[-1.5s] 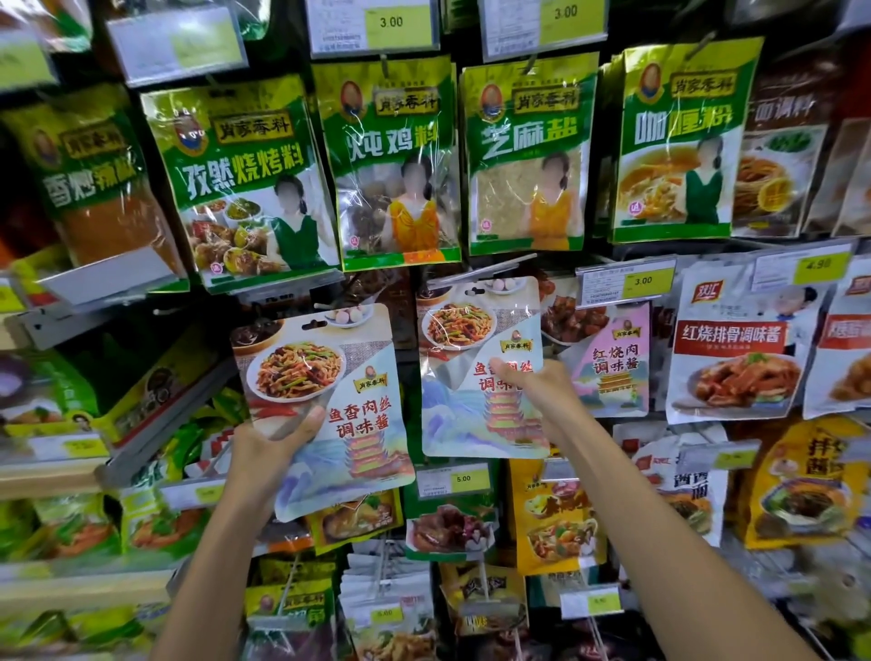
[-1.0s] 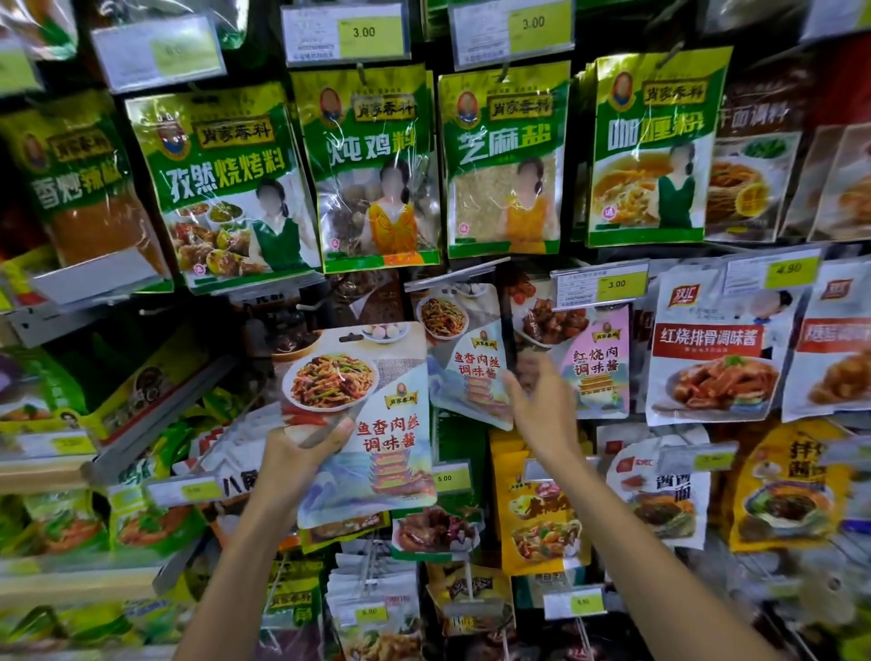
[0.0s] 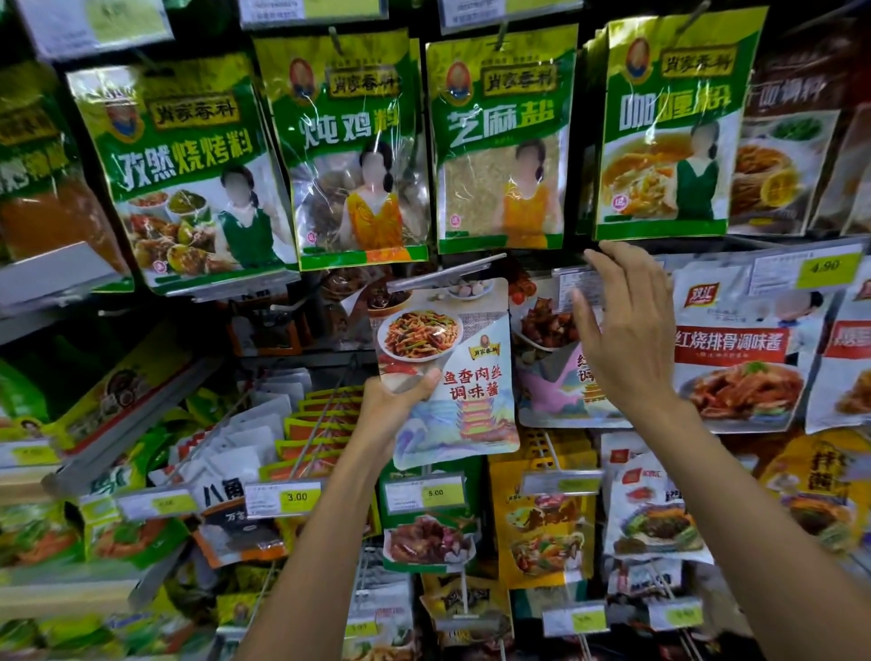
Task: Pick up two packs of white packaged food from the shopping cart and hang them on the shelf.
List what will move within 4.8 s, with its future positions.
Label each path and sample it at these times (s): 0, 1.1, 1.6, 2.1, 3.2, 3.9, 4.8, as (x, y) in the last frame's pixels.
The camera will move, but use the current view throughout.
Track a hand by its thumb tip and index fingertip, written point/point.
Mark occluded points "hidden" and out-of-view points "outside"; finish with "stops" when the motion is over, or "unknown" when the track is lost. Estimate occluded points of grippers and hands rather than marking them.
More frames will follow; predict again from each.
white and blue sauce packet: (446, 372) (443, 349) (445, 360) stops
left hand: (440, 375)/(438, 373) (436, 347)/(427, 354) (407, 397)/(379, 394) outside outside outside outside
right hand: (582, 283)/(599, 250) (581, 290)/(603, 252) (639, 352)/(658, 318) outside outside outside outside

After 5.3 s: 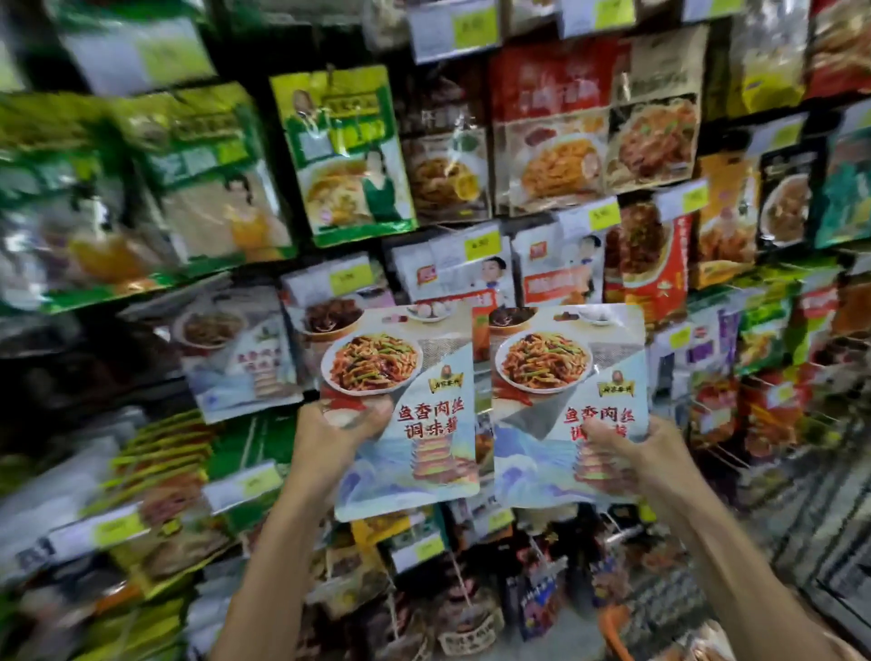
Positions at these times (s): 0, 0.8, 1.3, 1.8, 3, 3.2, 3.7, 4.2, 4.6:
white and blue sauce packet: (569, 405) (167, 421) (187, 392) (218, 369) hidden hidden hidden hidden hidden
white and blue sauce packet: (400, 409) (66, 473) (109, 451) (157, 439) (275, 377) (274, 364) (271, 349) (268, 362) (268, 362)
left hand: (393, 407)/(385, 397) outside (35, 457)/(28, 462) (84, 443)/(77, 450) (231, 380)/(229, 382) (229, 364)/(228, 368) (216, 326)/(229, 360) (247, 401)/(250, 401) (490, 548)/(506, 555)
right hand: (581, 425)/(581, 433) (231, 416)/(245, 421) (242, 386)/(253, 391) (261, 361)/(270, 370) (318, 288)/(320, 259) (318, 286)/(320, 258) (319, 289)/(322, 259) (385, 374)/(389, 351) (612, 615)/(602, 603)

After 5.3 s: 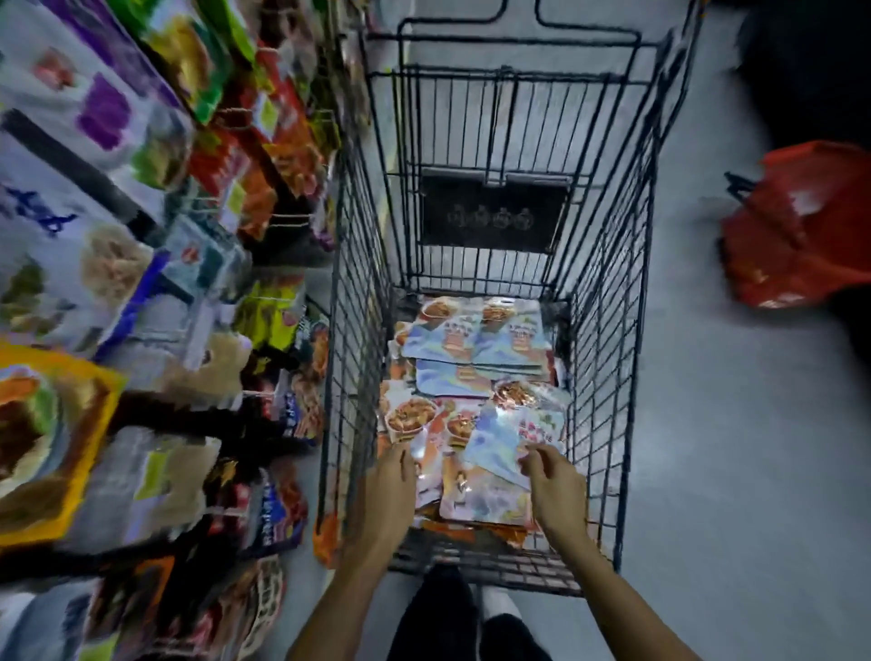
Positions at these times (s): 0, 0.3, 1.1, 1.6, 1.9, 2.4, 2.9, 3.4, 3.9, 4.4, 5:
white and blue sauce packet: (517, 429) (516, 433) (518, 439) (519, 445) (521, 439) (515, 443) (509, 384) (193, 447) hidden hidden hidden
white and blue sauce packet: (453, 377) (453, 377) (424, 410) (440, 434) (446, 436) (451, 435) (391, 420) hidden hidden hidden hidden
left hand: (406, 450)/(410, 450) (415, 377)/(414, 386) (405, 443)/(394, 435) (427, 418)/(409, 425) (441, 432)/(419, 425) (444, 434)/(428, 423) (384, 422)/(372, 410) unknown
right hand: (534, 453)/(523, 451) (535, 438)/(534, 444) (519, 455)/(546, 452) (521, 438)/(536, 453) (519, 433)/(531, 439) (509, 428)/(516, 437) (513, 388)/(534, 409) outside/(235, 554) unknown

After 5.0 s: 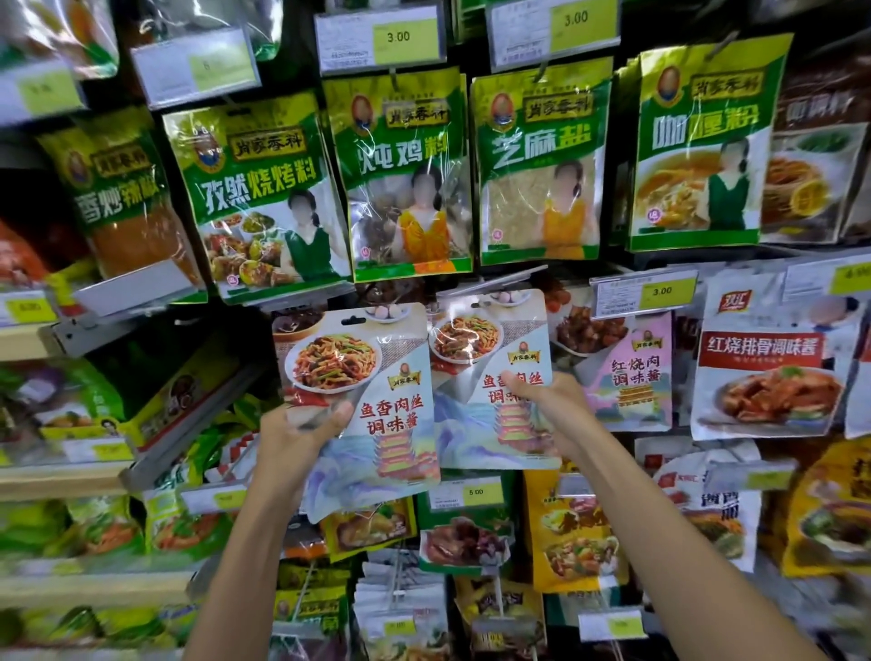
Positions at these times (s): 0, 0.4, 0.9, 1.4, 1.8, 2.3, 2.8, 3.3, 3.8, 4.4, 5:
white and blue sauce packet: (493, 380) (494, 362) hidden hidden hidden hidden hidden hidden hidden hidden hidden
white and blue sauce packet: (359, 409) (407, 430) (486, 388) (485, 373) (488, 358) (480, 351) stops
left hand: (351, 405)/(328, 442) (394, 423)/(368, 455) (473, 390)/(470, 402) (477, 374)/(473, 377) (468, 344)/(462, 353) (460, 359)/(445, 378) (689, 578)/(712, 597) outside outside outside outside
right hand: (498, 377)/(504, 386) (510, 353)/(512, 359) (626, 310)/(624, 278) (615, 289)/(627, 259) (615, 295)/(633, 260) (633, 314)/(648, 277) outside outside outside outside outside

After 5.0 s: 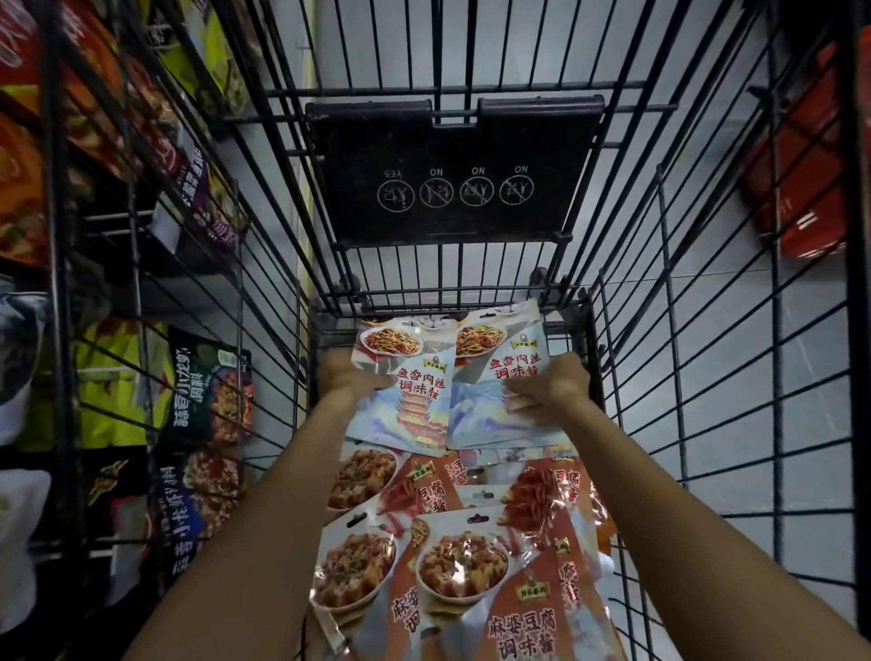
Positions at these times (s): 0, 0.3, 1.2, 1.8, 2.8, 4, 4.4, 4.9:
white and blue sauce packet: (504, 377) (502, 377) outside hidden hidden hidden hidden hidden
white and blue sauce packet: (403, 383) (400, 387) outside hidden hidden hidden hidden hidden
left hand: (395, 380)/(368, 371) (404, 400)/(395, 390) unknown
right hand: (504, 383)/(528, 382) (486, 388)/(509, 386) outside unknown

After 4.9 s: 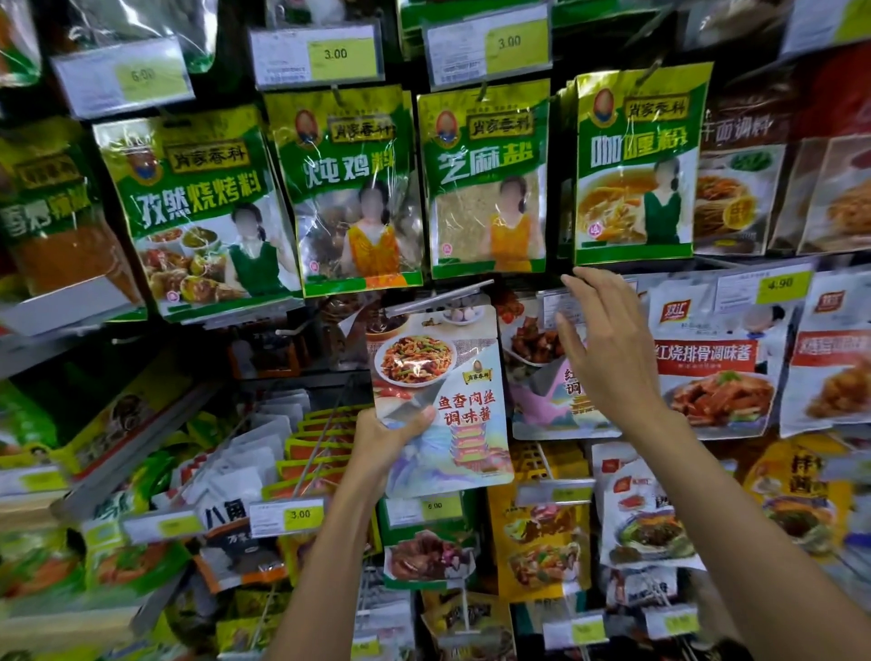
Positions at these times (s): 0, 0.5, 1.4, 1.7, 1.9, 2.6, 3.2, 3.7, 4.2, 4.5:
white and blue sauce packet: (440, 401) (437, 375) (435, 390) (435, 390) hidden hidden hidden hidden hidden hidden
left hand: (434, 414)/(430, 408) (437, 391)/(428, 389) (533, 491)/(533, 490) outside outside outside outside outside outside outside
right hand: (564, 312)/(574, 278) (560, 311)/(575, 276) (767, 583)/(748, 558) outside outside outside outside outside outside outside

